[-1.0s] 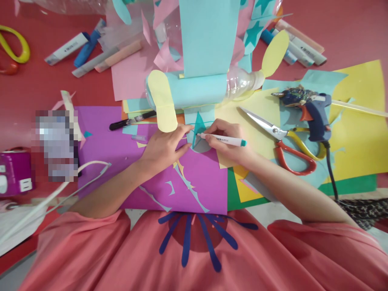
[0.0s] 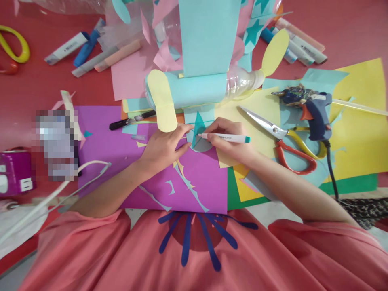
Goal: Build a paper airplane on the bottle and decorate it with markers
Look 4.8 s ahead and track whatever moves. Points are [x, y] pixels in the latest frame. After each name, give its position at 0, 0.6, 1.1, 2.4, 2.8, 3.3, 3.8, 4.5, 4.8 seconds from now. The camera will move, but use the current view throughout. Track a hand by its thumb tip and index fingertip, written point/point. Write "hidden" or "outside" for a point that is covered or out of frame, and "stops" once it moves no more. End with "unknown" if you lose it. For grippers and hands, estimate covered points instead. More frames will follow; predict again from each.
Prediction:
right hand: [205, 136]/[207, 138] [202, 142]/[208, 146] [205, 138]/[209, 143] [208, 136]/[207, 138] [204, 142]/[206, 147] [207, 136]/[209, 141] [207, 140]/[209, 146] [209, 138]/[210, 144] [208, 136]/[212, 142]

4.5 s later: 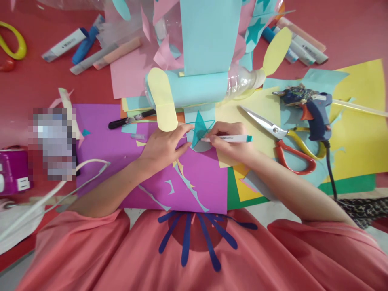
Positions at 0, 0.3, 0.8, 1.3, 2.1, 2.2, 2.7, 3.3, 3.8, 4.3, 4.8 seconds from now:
white marker with teal end: [229, 138] [230, 137] [236, 128] [231, 133] [233, 130] [233, 130] [233, 129] [234, 128] stops
right hand: [209, 138]/[210, 144] [208, 135]/[212, 142] [212, 127]/[216, 136] [208, 132]/[214, 140] [206, 130]/[217, 138] [207, 130]/[217, 137] [208, 130]/[219, 138] [208, 128]/[219, 136] [211, 132]/[222, 137] [209, 127]/[216, 135] [212, 132]/[218, 138]

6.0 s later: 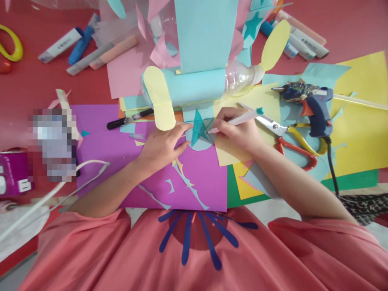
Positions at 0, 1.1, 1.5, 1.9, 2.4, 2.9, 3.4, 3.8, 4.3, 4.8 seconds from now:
white marker with teal end: [238, 120] [241, 117] [235, 123] [235, 123] [239, 119] [237, 122] [235, 123] [237, 121] [235, 123] [251, 110]
right hand: [212, 124]/[221, 132] [214, 120]/[218, 130] [207, 124]/[218, 132] [211, 131]/[225, 134] [211, 123]/[222, 131] [210, 127]/[222, 131] [214, 133]/[228, 136] [212, 128]/[226, 131] [213, 135]/[228, 136] [219, 105]/[225, 122]

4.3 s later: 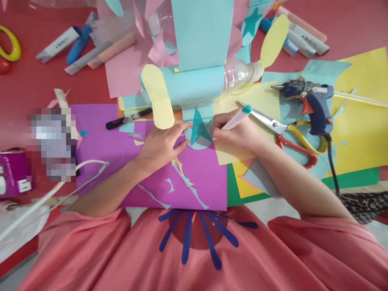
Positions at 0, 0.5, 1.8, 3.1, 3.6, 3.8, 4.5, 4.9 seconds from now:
white marker with teal end: [234, 121] [250, 108] [235, 115] [236, 113] [240, 112] [236, 113] [242, 113] [236, 114]
right hand: [212, 133]/[227, 135] [218, 104]/[224, 120] [212, 119]/[214, 123] [210, 118]/[216, 123] [213, 116]/[219, 122] [210, 114]/[216, 120] [215, 117]/[222, 122] [213, 115]/[217, 121]

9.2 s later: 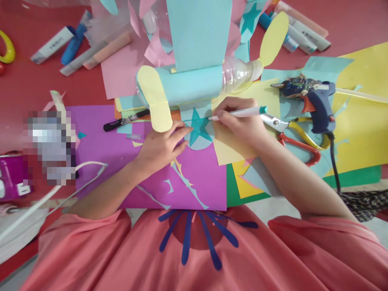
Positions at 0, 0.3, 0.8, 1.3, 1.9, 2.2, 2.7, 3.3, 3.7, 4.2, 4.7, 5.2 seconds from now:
white marker with teal end: [239, 113] [244, 113] [241, 114] [240, 114] [246, 112] [243, 113] [240, 114] [211, 116] [210, 117] [211, 117] stops
left hand: [184, 140]/[189, 130] [184, 139]/[189, 130] [184, 140]/[189, 130] [184, 140]/[189, 130] [184, 140]/[189, 130] [184, 139]/[189, 131] [184, 140]/[186, 137] stops
right hand: [216, 114]/[218, 121] [219, 113]/[221, 122] [218, 115]/[222, 122] [217, 113]/[221, 122] [224, 112]/[224, 121] [221, 112]/[223, 121] [214, 111]/[215, 116] [191, 118]/[194, 123] [191, 119]/[194, 123] [194, 119]/[195, 124] [196, 119]/[197, 124] [196, 117]/[199, 123]

